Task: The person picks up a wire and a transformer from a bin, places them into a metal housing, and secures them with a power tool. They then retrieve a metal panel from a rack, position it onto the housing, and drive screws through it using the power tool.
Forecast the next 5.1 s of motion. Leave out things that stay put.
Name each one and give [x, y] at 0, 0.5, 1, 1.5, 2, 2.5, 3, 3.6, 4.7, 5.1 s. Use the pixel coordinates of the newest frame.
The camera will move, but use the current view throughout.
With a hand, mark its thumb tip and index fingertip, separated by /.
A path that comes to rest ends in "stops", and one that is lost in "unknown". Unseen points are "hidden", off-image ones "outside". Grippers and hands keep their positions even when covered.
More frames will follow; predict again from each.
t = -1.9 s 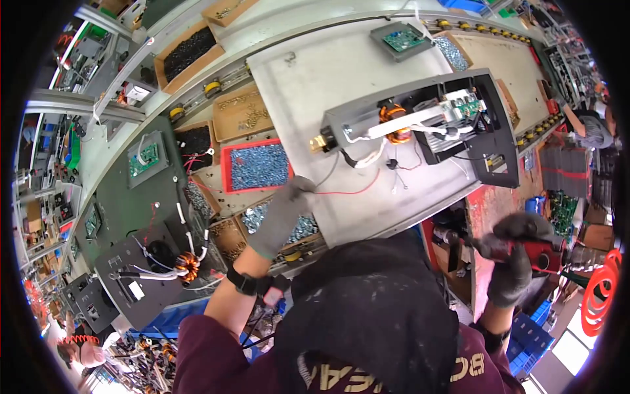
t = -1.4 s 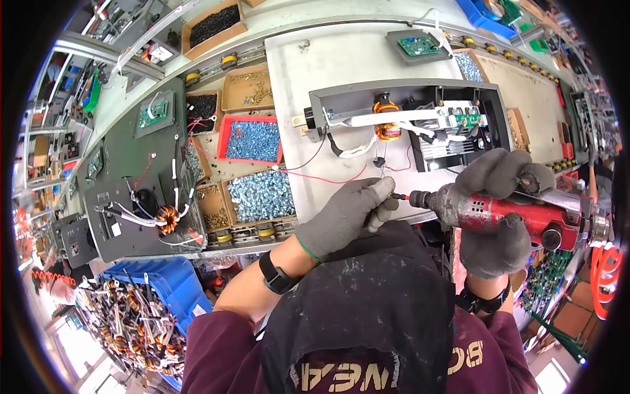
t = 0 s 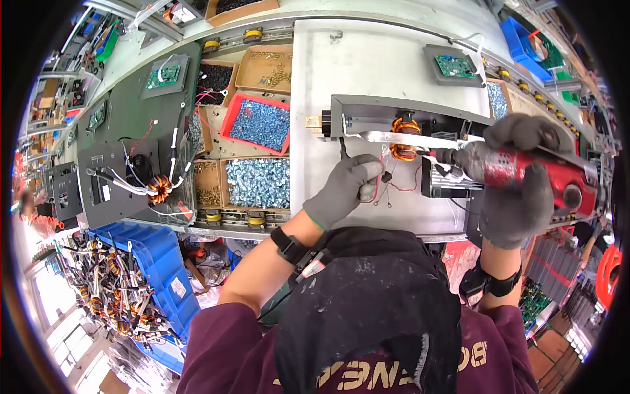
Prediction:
large red pneumatic screwdriver: [517, 172] [471, 124] [453, 134] [537, 281] [466, 283] hidden hidden hidden hidden hidden
silver pneumatic driver with long shaft: hidden hidden hidden hidden hidden hidden hidden [550, 124] [493, 139] [549, 99]
thin red wire: [378, 182] [382, 171] [383, 169] [380, 175] [376, 179] stops
left hand: [379, 169]/[377, 180] [382, 155]/[381, 167] [381, 154]/[380, 167] [373, 157]/[382, 160] [373, 180]/[375, 182] [355, 200]/[362, 188] [301, 180]/[305, 172] [350, 147]/[332, 81] [347, 143]/[331, 92] [337, 132]/[331, 98]
right hand: [533, 172]/[535, 129] [449, 114]/[457, 82] [393, 127]/[414, 102] [516, 273]/[536, 251] [461, 282]/[474, 278] [548, 124]/[550, 96] unknown

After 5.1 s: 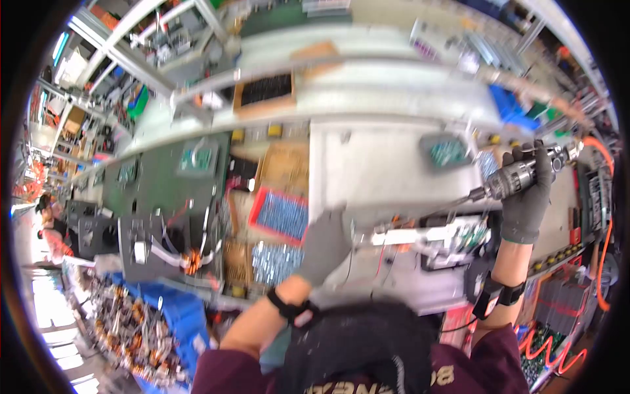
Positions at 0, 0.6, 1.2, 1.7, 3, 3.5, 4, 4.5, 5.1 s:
dark grey metal housing: [423, 234] [423, 234] [425, 230] [406, 211] hidden hidden hidden hidden [231, 252]
silver pneumatic driver with long shaft: [520, 175] outside outside stops
left hand: [346, 233]/[341, 206] [353, 242]/[340, 206] [348, 222]/[339, 183] [306, 234]/[288, 209] outside outside outside unknown
right hand: [541, 152]/[530, 144] outside [504, 279]/[501, 262] [465, 291]/[466, 290] outside outside outside outside outside

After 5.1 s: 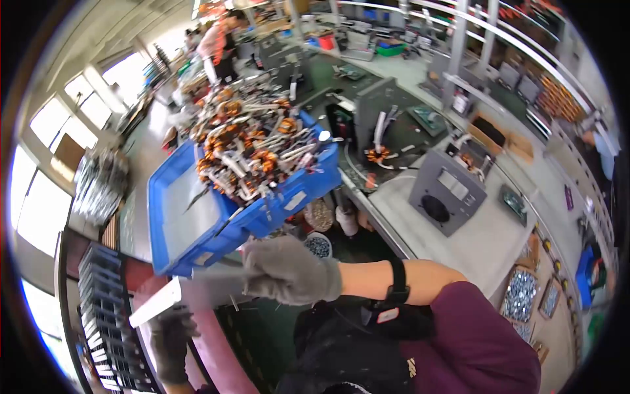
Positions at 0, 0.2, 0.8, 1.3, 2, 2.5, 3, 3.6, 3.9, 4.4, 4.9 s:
dark grey metal housing: [451, 182] [451, 182] [451, 182] [469, 151] [486, 266] stops
silver metal panel with green circuit board: [197, 291] [372, 114] [445, 65] [460, 85] [468, 122] [470, 143] [467, 152] [464, 159] [466, 157] [464, 166] [494, 196]
left hand: [172, 321]/[192, 314] [312, 221]/[305, 210] [436, 46]/[433, 46] [451, 75]/[450, 77] [455, 113]/[456, 115] [454, 138]/[455, 140] [456, 145]/[456, 150] [453, 151]/[451, 155] [446, 160]/[433, 156] [436, 166]/[433, 166] [425, 192]/[422, 192]
right hand: [252, 278]/[261, 266] [462, 109]/[446, 105] [484, 176]/[481, 179] [487, 156]/[482, 152] [492, 163]/[494, 156] [505, 217]/[502, 216] [519, 207]/[516, 208] [481, 184]/[479, 189] [487, 179]/[486, 181] [483, 186]/[481, 188] [510, 224]/[508, 224]

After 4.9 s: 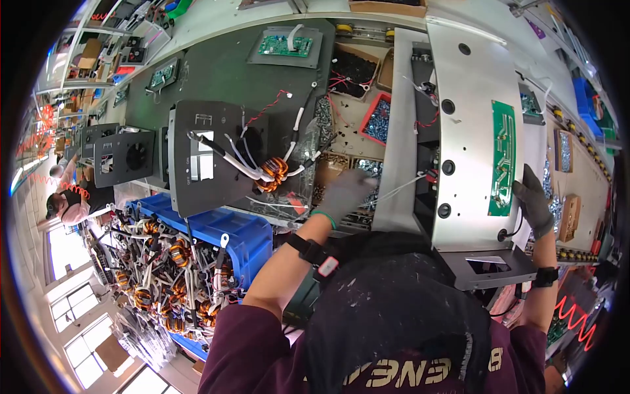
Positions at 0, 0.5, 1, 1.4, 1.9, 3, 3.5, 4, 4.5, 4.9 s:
silver metal panel with green circuit board: [477, 143] [503, 157] [496, 148] [493, 148] [502, 150] [492, 152] stops
slim red pneumatic screwdriver: hidden hidden hidden hidden [559, 318] [520, 306] [533, 294] [557, 285] [551, 264] [548, 268]
left hand: [370, 186]/[365, 176] [338, 191]/[337, 184] [331, 190]/[331, 185] [434, 198]/[433, 184] [516, 228]/[501, 244] [516, 232]/[501, 231] [503, 231]/[497, 228] [503, 204]/[495, 222] [503, 208]/[500, 217] [502, 213]/[503, 212]
right hand: [515, 184]/[509, 164] [533, 197]/[528, 176] [529, 197]/[525, 179] [528, 195]/[523, 179] [531, 201]/[526, 181] [509, 313]/[512, 307] [522, 299]/[531, 288] [543, 311]/[556, 255] [536, 290]/[546, 239] [530, 293]/[542, 245]

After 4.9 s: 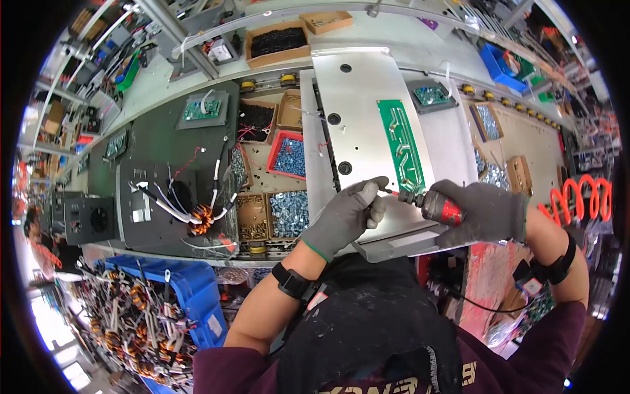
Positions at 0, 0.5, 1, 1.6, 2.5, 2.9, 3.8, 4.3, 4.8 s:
silver metal panel with green circuit board: [372, 143] [372, 143] [378, 132] [381, 143] [385, 148] [385, 148] [400, 129] [415, 136] [410, 135]
slim red pneumatic screwdriver: [441, 208] [477, 293] [387, 320] [386, 304] [375, 325] [418, 332] [473, 287] [476, 286] [480, 277]
left hand: [371, 183]/[387, 187] [379, 182]/[389, 213] [386, 233]/[384, 214] [387, 207]/[385, 224] [360, 273]/[364, 275] [399, 288]/[391, 292] [414, 237]/[438, 212] [425, 241]/[446, 217] [424, 239]/[445, 218]
right hand: [442, 245]/[441, 196] [457, 331]/[471, 273] [351, 328]/[368, 299] [354, 311]/[376, 288] [356, 338]/[379, 311] [398, 342]/[419, 318] [431, 300]/[444, 275] [430, 297]/[447, 270] [442, 284]/[459, 263]

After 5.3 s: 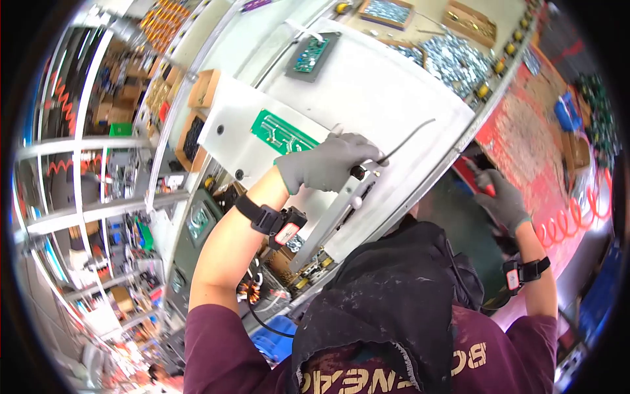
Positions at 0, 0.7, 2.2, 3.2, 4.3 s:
silver metal panel with green circuit board: [266, 143] [286, 160] [266, 119] [295, 112] [303, 120]
large red pneumatic screwdriver: hidden hidden [197, 83] [227, 92] [229, 101]
left hand: [361, 202]/[381, 162] [290, 216]/[280, 205] [259, 130]/[302, 145] [308, 140]/[301, 140] [319, 151]/[305, 153]
right hand: [481, 197]/[488, 175] [524, 144]/[537, 150] [197, 82]/[184, 62] [229, 116]/[223, 96] [228, 124]/[223, 101]

